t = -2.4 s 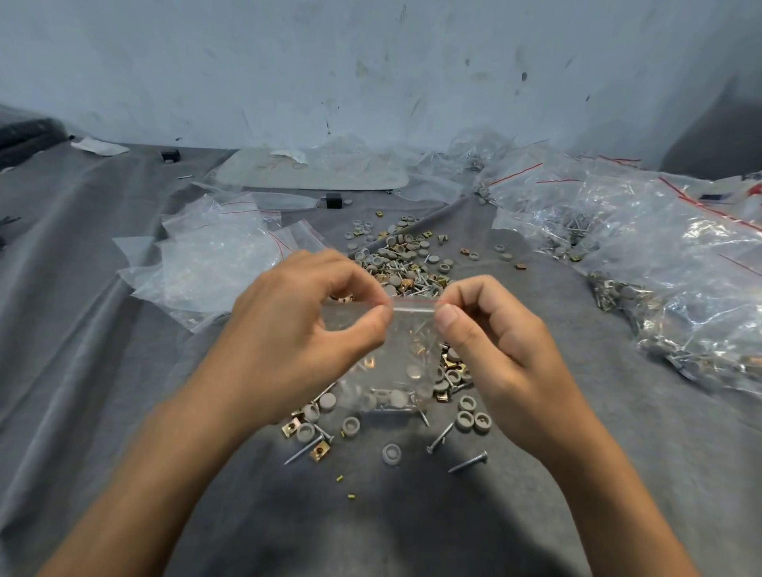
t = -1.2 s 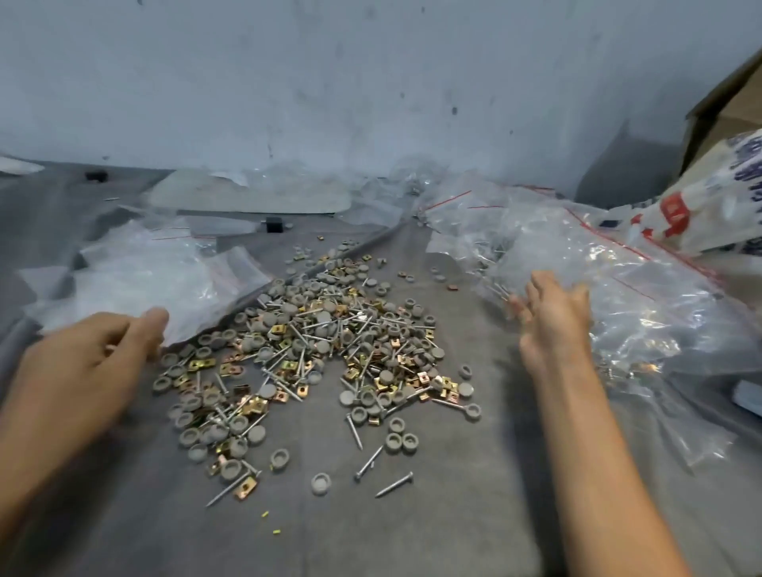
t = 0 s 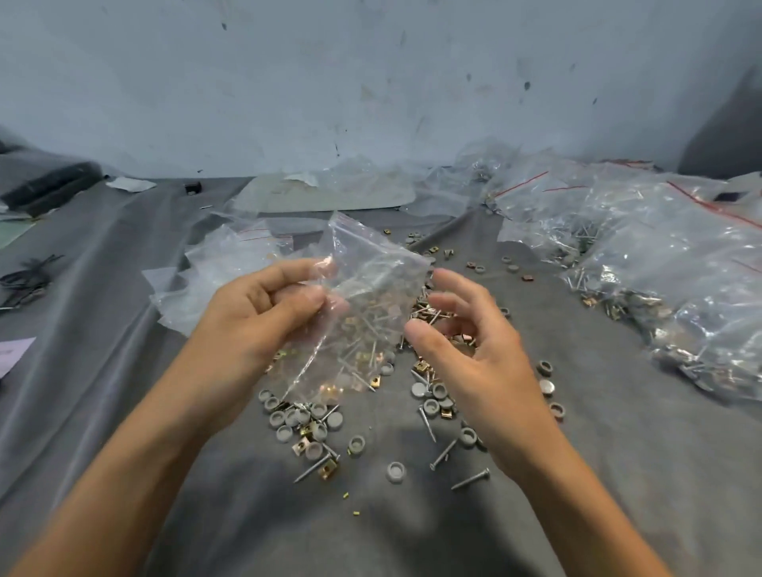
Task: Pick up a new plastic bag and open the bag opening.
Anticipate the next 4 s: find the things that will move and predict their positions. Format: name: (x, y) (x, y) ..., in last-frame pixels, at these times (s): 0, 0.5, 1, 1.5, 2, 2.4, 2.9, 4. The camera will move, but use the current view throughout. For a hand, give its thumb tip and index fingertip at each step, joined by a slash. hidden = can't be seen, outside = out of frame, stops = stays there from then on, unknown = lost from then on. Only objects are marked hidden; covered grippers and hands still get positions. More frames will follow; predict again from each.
clear zip bag with red seal: (351, 307) (353, 388) (344, 392) (317, 432) (272, 443) (260, 445) (295, 465) (277, 482)
left hand: (317, 294)/(332, 268) (365, 339)/(367, 342) (342, 351)/(356, 356) (349, 375)/(352, 376) (310, 377)/(331, 369) (298, 377)/(332, 371) (355, 383)/(371, 385) (330, 396)/(335, 415)
right hand: (409, 326)/(426, 277) (405, 339)/(415, 307) (395, 365)/(392, 350) (397, 361)/(393, 363) (385, 395)/(376, 377) (419, 358)/(409, 371) (373, 404)/(379, 374) (405, 407)/(365, 436)

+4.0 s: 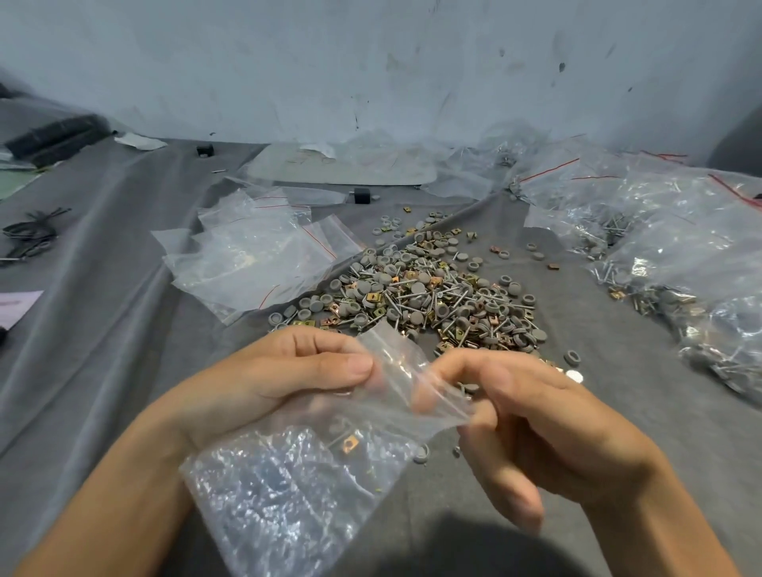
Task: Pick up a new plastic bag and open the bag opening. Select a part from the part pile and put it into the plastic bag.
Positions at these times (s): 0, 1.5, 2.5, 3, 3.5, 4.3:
clear zip bag with red seal: (319, 454) (474, 276) (459, 352) (445, 353) (448, 362) (470, 363)
left hand: (374, 368)/(376, 389) (389, 353)/(371, 334) (363, 393)/(364, 374) (413, 352)/(416, 330) (430, 344)/(427, 311) (390, 394)/(380, 389)
right hand: (463, 384)/(415, 413) (564, 252)/(561, 253) (468, 354)/(457, 330) (456, 356)/(455, 327) (444, 349)/(446, 328) (462, 334)/(466, 322)

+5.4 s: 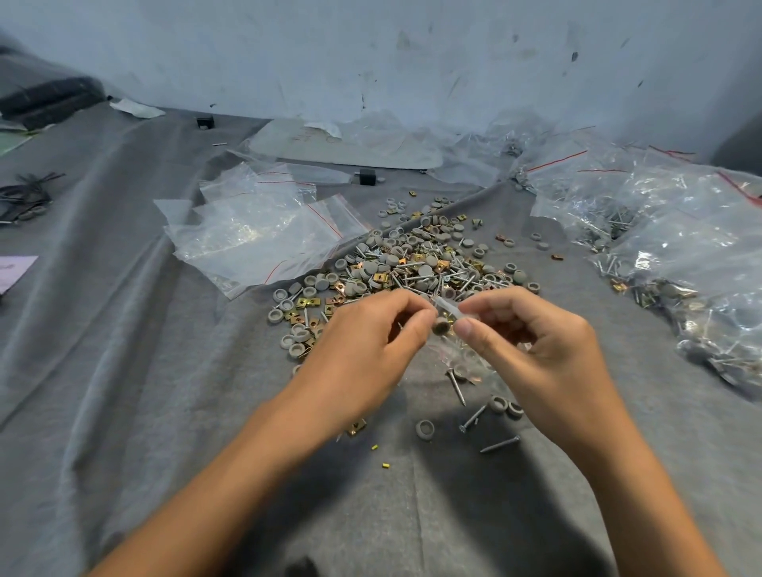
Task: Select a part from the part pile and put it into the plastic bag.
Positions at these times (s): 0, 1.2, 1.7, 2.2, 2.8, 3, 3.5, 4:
clear zip bag with red seal: (464, 347) (487, 342) (483, 358) (522, 324) (528, 330) (518, 332) (504, 335) (497, 344)
left hand: (435, 313)/(438, 320) (446, 430)/(434, 407) (450, 342)/(450, 316) (357, 270)/(365, 263) (336, 317)/(338, 318) (347, 329)/(345, 333) (363, 351)/(359, 344) (347, 324)/(330, 332)
right hand: (458, 330)/(460, 315) (486, 310)/(489, 299) (473, 328)/(463, 313) (552, 287)/(539, 276) (572, 280)/(566, 276) (552, 290)/(539, 281) (530, 302)/(518, 291) (518, 306)/(503, 297)

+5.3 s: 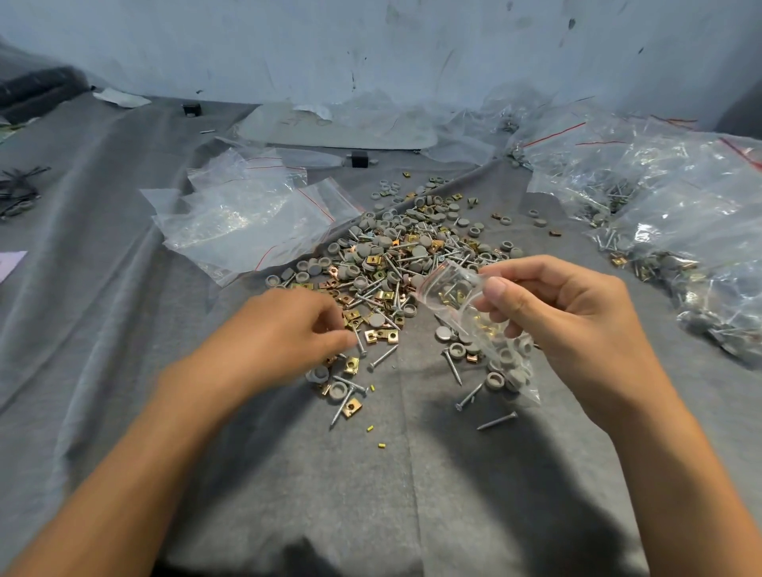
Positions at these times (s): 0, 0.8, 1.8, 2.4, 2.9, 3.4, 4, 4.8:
clear zip bag with red seal: (480, 327) (482, 328) (492, 340) (480, 332) (482, 335) (479, 336) (477, 341) (520, 301)
left hand: (360, 337)/(338, 337) (357, 347)/(347, 343) (431, 294)/(455, 276) (338, 373)/(331, 360) (358, 292)/(359, 294) (382, 340)/(370, 344) (430, 322)/(425, 316) (411, 335)/(398, 323)
right hand: (493, 286)/(481, 279) (492, 288)/(479, 282) (481, 295)/(471, 285) (491, 289)/(478, 283) (483, 293)/(471, 287) (485, 295)/(472, 285) (468, 304)/(459, 297) (565, 244)/(559, 242)

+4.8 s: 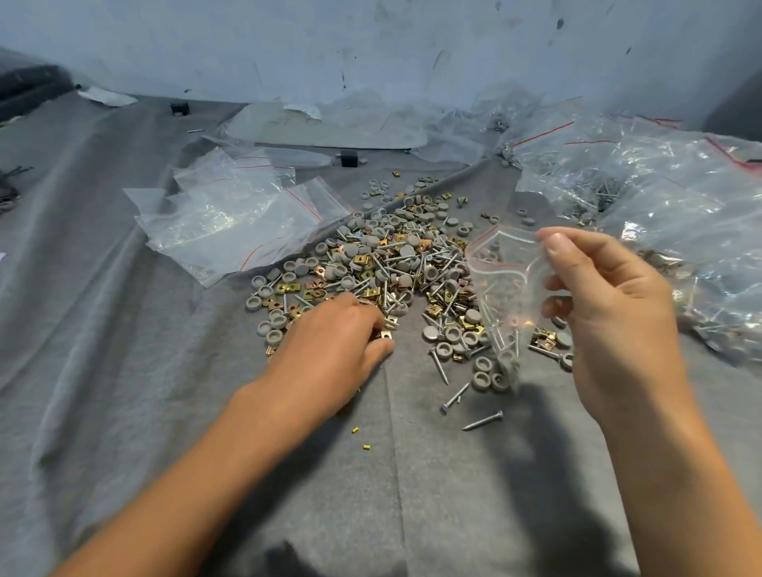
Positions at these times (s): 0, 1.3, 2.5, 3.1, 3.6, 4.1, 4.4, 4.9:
clear zip bag with red seal: (505, 300) (477, 327) stops
left hand: (398, 335)/(386, 323) (430, 295)/(430, 274) (361, 376)/(352, 364) (357, 335)/(356, 332) (379, 300)/(385, 295) (404, 286)/(411, 269) (389, 277)/(394, 251) (395, 283)/(398, 247)
right hand: (549, 243)/(542, 241) (472, 275)/(458, 273) (482, 277)/(464, 275) (485, 275)/(467, 271) (478, 273)/(461, 271) (473, 275)/(458, 272) (475, 274)/(457, 273) (479, 274)/(462, 272)

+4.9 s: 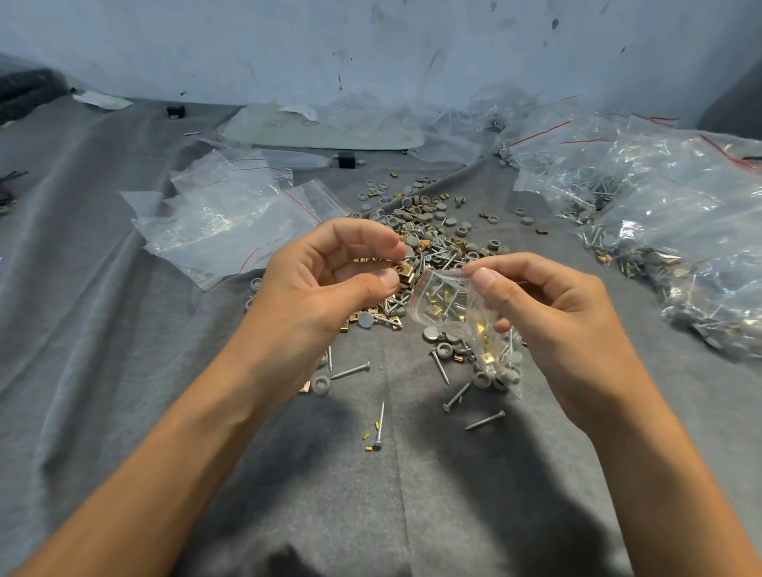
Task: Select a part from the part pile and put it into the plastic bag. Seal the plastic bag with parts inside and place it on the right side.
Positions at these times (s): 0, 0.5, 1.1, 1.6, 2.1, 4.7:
clear zip bag with red seal: (474, 328) (477, 335) (474, 317) (414, 325) (412, 321) hidden
left hand: (395, 284)/(398, 248) (449, 297)/(443, 275) (459, 281)/(470, 267) (391, 257)/(397, 263) (394, 260)/(398, 258) (312, 260)/(317, 244)
right hand: (479, 273)/(463, 272) (472, 276)/(458, 277) (526, 237)/(499, 240) (432, 295)/(438, 298) (449, 291)/(454, 288) (578, 257)/(575, 245)

